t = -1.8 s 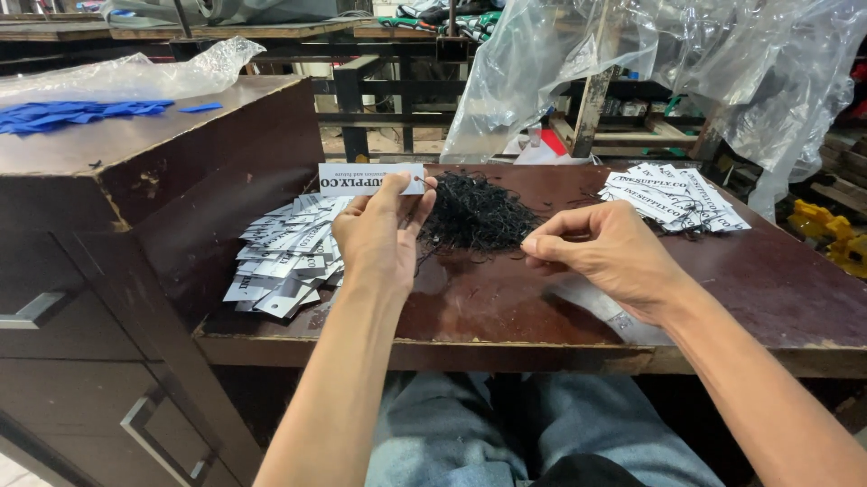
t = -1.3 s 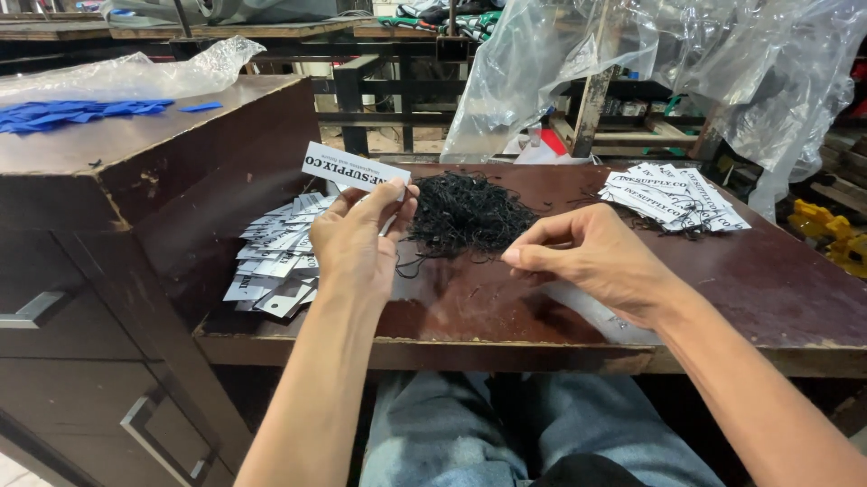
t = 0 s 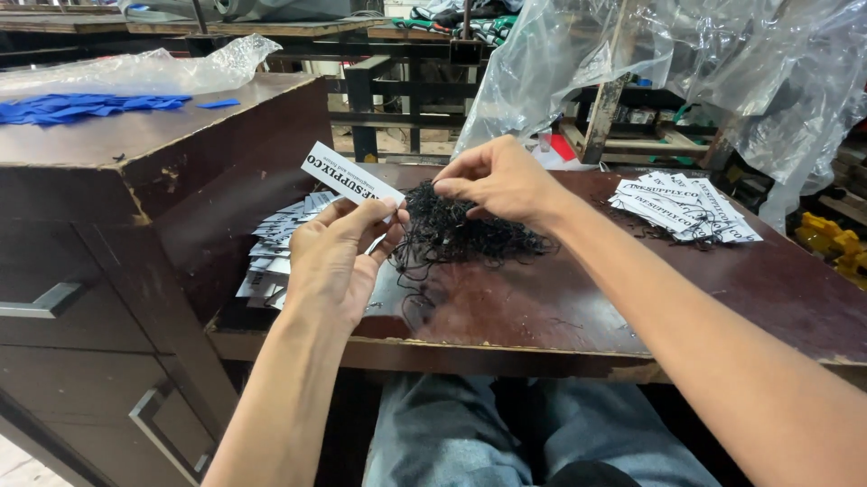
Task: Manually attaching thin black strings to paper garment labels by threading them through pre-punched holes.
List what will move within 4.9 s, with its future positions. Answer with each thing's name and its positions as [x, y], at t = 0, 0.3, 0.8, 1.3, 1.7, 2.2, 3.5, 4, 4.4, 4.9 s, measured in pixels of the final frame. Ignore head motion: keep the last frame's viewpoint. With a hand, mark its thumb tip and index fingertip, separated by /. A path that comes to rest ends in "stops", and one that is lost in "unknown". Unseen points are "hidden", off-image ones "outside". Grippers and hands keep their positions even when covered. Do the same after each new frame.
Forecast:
white printed paper label: [352, 180] [360, 169] [378, 176] [378, 179] [375, 186] [415, 182] [548, 155] [674, 177] stops
thin black string: [415, 200] [413, 215] [435, 209] [438, 215] [470, 226] [544, 220] [582, 207] hidden hidden hidden
left hand: [401, 202]/[380, 197] [413, 191]/[387, 191] [431, 189]/[414, 196] [431, 191]/[416, 196] [424, 185]/[409, 199] [446, 183]/[432, 208] [394, 230]/[415, 225] [401, 231]/[414, 232] [409, 218]/[418, 235] [369, 194]/[345, 192]
right hand: [431, 191]/[430, 182] [487, 194]/[485, 179] [444, 223]/[439, 204] [445, 219]/[442, 212] [479, 220]/[476, 219] [550, 221]/[539, 221] [582, 168]/[580, 167] [700, 174]/[715, 175] [704, 140]/[719, 150] [588, 221]/[583, 217]

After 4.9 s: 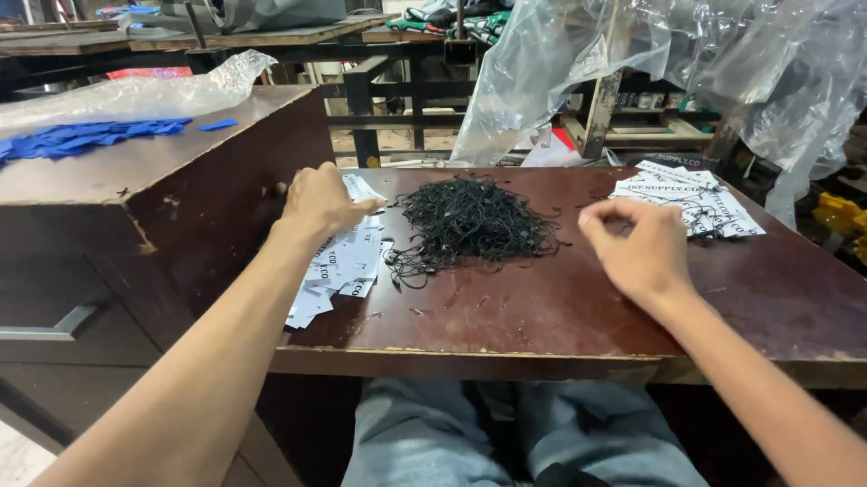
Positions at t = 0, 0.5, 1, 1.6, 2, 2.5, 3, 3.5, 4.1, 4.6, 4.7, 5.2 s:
white printed paper label: hidden [361, 174] [345, 191] [412, 231] [427, 223] [425, 217] [472, 225] [467, 228] [461, 231] [457, 240] [467, 244] [479, 256]
thin black string: hidden hidden hidden [468, 224] [486, 147] [483, 281] [494, 200] [507, 196] [540, 154] [507, 220] [504, 218] [505, 213]
left hand: [367, 204]/[344, 203] [356, 191]/[349, 177] [349, 191]/[333, 186] [416, 225]/[409, 219] [435, 204]/[441, 204] [430, 196]/[436, 196] [485, 208]/[497, 202] [473, 207]/[477, 207] [473, 213]/[482, 197] [455, 200]/[459, 197] [480, 208]/[485, 203] [492, 222]/[495, 215]
right hand: [583, 223]/[578, 219] [564, 227]/[557, 222] [391, 283]/[392, 285] [465, 218]/[472, 220] [491, 125]/[494, 133] [477, 281]/[488, 271] [493, 186]/[483, 199] [515, 184]/[508, 185] [544, 148]/[540, 152] [510, 218]/[503, 216] [510, 219]/[503, 218] [501, 216]/[496, 214]

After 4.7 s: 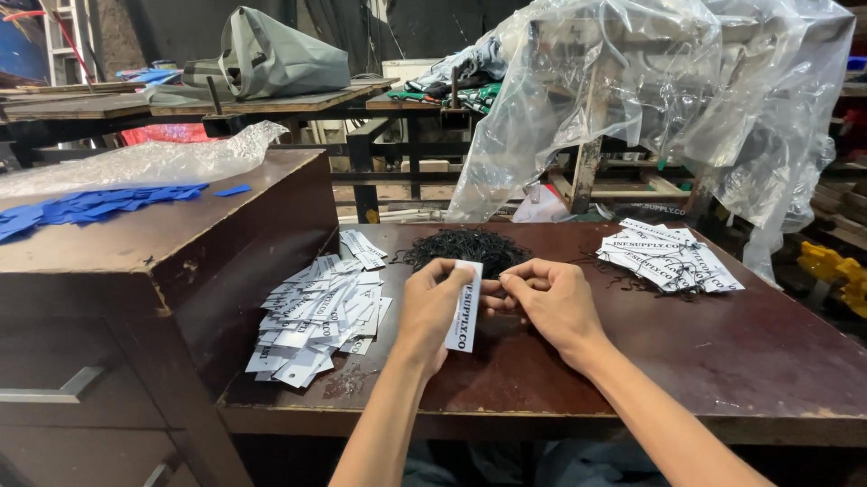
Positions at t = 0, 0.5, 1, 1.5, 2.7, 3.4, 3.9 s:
white printed paper label: [463, 306] [474, 317] [474, 319] [473, 322] [480, 319] [481, 320] [474, 319]
left hand: [474, 272]/[479, 267] [485, 286]/[488, 278] [487, 283]/[488, 282] [485, 288]/[489, 283] [492, 285]/[489, 282] [497, 283]/[493, 283] [480, 288]/[478, 286]
right hand: [502, 281]/[496, 280] [494, 279]/[490, 276] [492, 284]/[480, 288] [486, 290]/[477, 290] [485, 290]/[471, 289] [495, 279]/[484, 286] [487, 277]/[485, 279]

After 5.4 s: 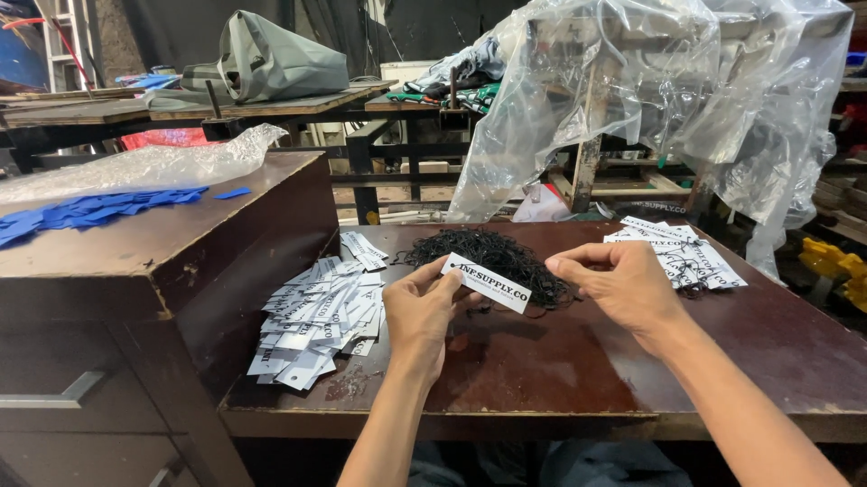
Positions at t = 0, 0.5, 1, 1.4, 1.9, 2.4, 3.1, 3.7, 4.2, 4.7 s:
white printed paper label: [486, 283] [483, 282] [479, 276] [489, 291] [489, 294] [562, 241] hidden hidden hidden hidden
white printed paper label: hidden hidden hidden hidden hidden hidden hidden hidden [354, 235] [399, 244]
thin black string: [508, 264] [523, 268] [532, 274] [461, 270] [463, 269] hidden hidden hidden hidden hidden
left hand: [459, 272]/[452, 258] [458, 273]/[448, 254] [453, 270]/[445, 257] [462, 275]/[460, 261] [464, 274]/[463, 258] [454, 259]/[464, 261] [426, 250]/[436, 252] [323, 252]/[327, 249] [337, 257]/[334, 247] [383, 258]/[400, 258]
right hand: [549, 265]/[548, 261] [584, 269]/[582, 270] [599, 281]/[594, 285] [558, 308]/[559, 303] [489, 296]/[486, 305] [581, 257]/[577, 255] [587, 272]/[589, 262] [534, 290]/[527, 280] [474, 308]/[466, 303] [470, 297]/[472, 304]

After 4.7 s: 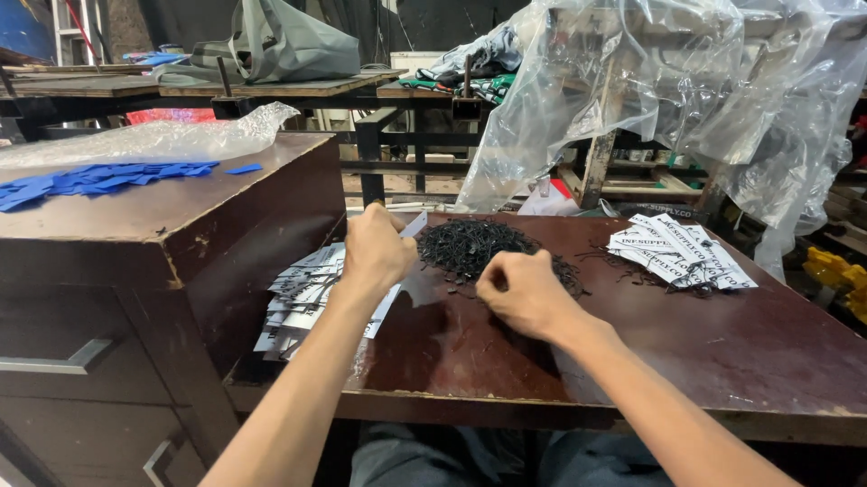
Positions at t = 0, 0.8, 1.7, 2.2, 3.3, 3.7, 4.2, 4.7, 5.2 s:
white printed paper label: [409, 229] [483, 284] [478, 314] [486, 320] [475, 320] [488, 318] [490, 328] [489, 328] [499, 330]
thin black string: [478, 289] [524, 280] [504, 289] [499, 285] [499, 281] [508, 274] [509, 285] [501, 290] [494, 283]
left hand: [393, 243]/[410, 244] [478, 278]/[483, 272] [480, 282]/[487, 289] [492, 291]/[505, 283] [476, 290]/[499, 295] [506, 282]/[501, 278] [504, 289]/[507, 286] [491, 286]/[497, 285] [482, 280]/[487, 278]
right hand: [480, 285]/[481, 293] [531, 280]/[525, 272] [512, 287]/[505, 285] [502, 281]/[495, 293] [500, 284]/[498, 288] [502, 278]/[496, 282] [500, 289]/[491, 287] [498, 299]/[496, 289] [501, 308]/[501, 279]

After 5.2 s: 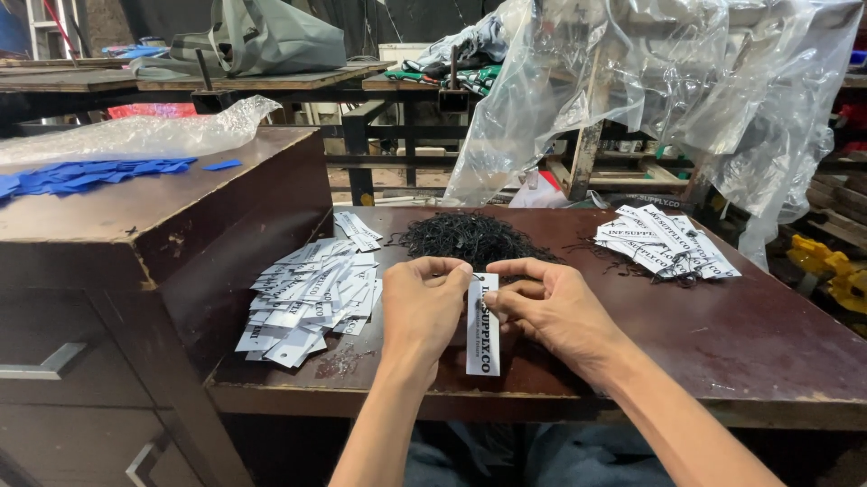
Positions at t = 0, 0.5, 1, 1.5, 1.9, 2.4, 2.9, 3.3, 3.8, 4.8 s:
white printed paper label: [484, 325] [486, 330] [499, 340] [500, 327] [476, 322] [463, 308] [485, 277] [529, 235] [693, 226] [688, 242]
thin black string: [478, 277] [471, 276] [490, 285] [486, 280] [500, 273] [517, 279] [459, 245] hidden hidden hidden
left hand: [465, 274]/[471, 272] [460, 269]/[464, 270] [480, 291]/[485, 284] [475, 303]/[469, 279] [453, 304]/[443, 282] [437, 291]/[428, 279] [463, 249]/[464, 238] [466, 235]/[456, 223] [406, 284]/[407, 281] [366, 238]/[372, 239]
right hand: [485, 303]/[486, 273] [480, 314]/[489, 278] [477, 296]/[478, 284] [496, 278]/[497, 274] [533, 259]/[532, 254] [580, 283]/[572, 283] [507, 279]/[495, 276] [561, 267]/[549, 270] [703, 237]/[712, 244] [504, 280]/[503, 271]

